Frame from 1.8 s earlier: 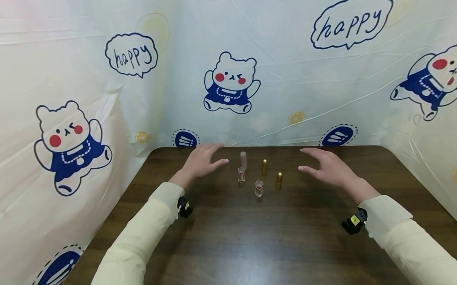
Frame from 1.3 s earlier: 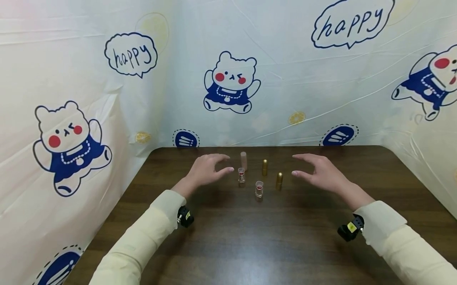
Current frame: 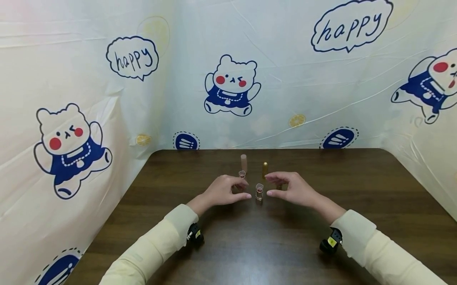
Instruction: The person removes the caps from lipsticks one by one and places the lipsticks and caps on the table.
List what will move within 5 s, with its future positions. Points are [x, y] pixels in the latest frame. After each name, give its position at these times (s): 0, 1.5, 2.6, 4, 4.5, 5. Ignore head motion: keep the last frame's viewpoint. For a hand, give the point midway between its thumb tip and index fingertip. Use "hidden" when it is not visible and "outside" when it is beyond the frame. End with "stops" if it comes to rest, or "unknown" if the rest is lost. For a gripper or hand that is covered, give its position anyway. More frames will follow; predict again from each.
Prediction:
left hand: [242, 192] [251, 197] stops
right hand: [259, 186] [251, 192] [254, 185] stops

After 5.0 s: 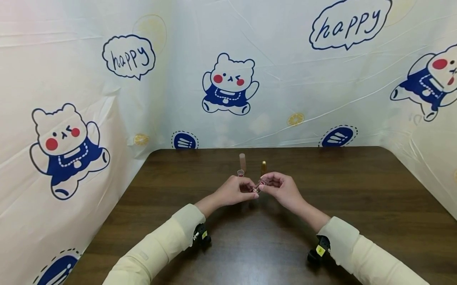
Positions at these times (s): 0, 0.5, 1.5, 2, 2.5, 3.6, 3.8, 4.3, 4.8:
rose-gold lipstick: [256, 190] [255, 191] [254, 190] [253, 188] [250, 186] [235, 181] [231, 179] [224, 172] [218, 166]
clear lipstick cap: [261, 184] [261, 184] [263, 180] [266, 179] [270, 174] [284, 166] [288, 164] [297, 163] [303, 161]
left hand: [250, 195] [250, 195] [246, 196] [245, 195] [243, 194] [228, 188] [226, 185] [219, 178] [213, 173]
right hand: [253, 184] [253, 185] [259, 178] [262, 177] [267, 173] [281, 163] [285, 161] [293, 159] [299, 157]

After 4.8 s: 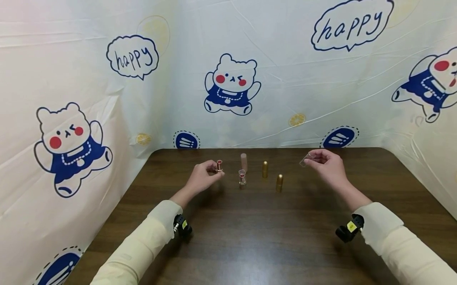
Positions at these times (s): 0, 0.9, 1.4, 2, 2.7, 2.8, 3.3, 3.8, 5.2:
rose-gold lipstick: [219, 166] [210, 162] [207, 162] [204, 162] stops
clear lipstick cap: [305, 162] [316, 161] [321, 162] [325, 164] [328, 167] stops
left hand: [215, 173] [206, 168] [203, 168] [199, 167] [197, 166] stops
right hand: [301, 157] [312, 158] [316, 160] [320, 163] [322, 166] stops

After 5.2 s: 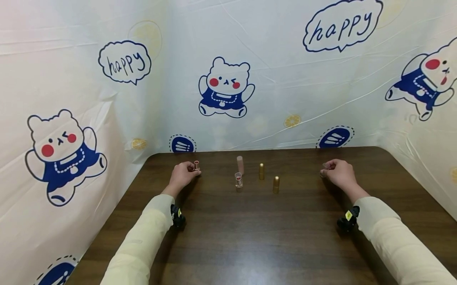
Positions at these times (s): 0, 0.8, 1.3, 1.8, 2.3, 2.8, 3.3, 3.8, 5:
right hand: [318, 170] [317, 170] [319, 162] [306, 160] [284, 168] [274, 177] [269, 181] stops

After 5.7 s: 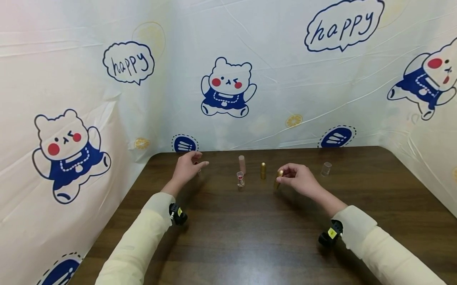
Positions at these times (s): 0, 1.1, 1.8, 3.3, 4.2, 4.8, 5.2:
gold lipstick: [276, 185] [267, 178] [263, 177] [261, 180] [260, 180] [259, 175] [257, 172]
gold lipstick cap: [279, 176] [273, 170] [270, 169] [266, 173] [267, 174] [273, 169] [275, 168]
left hand: [198, 159] [231, 166] [246, 173] [256, 184] [254, 184] [251, 183] [250, 179]
right hand: [272, 177] [266, 170] [262, 170] [258, 175] [258, 175] [265, 170] [267, 169]

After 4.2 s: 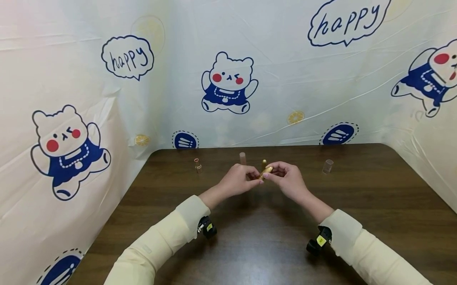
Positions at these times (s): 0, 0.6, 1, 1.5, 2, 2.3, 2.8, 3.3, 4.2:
gold lipstick: [261, 177] [260, 173] [258, 170] [253, 167] [245, 162] [239, 160] [231, 159] [224, 159] [210, 162]
gold lipstick cap: [268, 171] [274, 166] [276, 166] [278, 165] [281, 165] [283, 163] [288, 162] [294, 160] [300, 160]
left hand: [255, 182] [252, 180] [251, 176] [247, 173] [239, 168] [233, 165] [226, 163] [219, 164] [206, 167]
right hand: [259, 173] [266, 167] [268, 166] [270, 166] [273, 166] [274, 165] [279, 163] [286, 161] [293, 162]

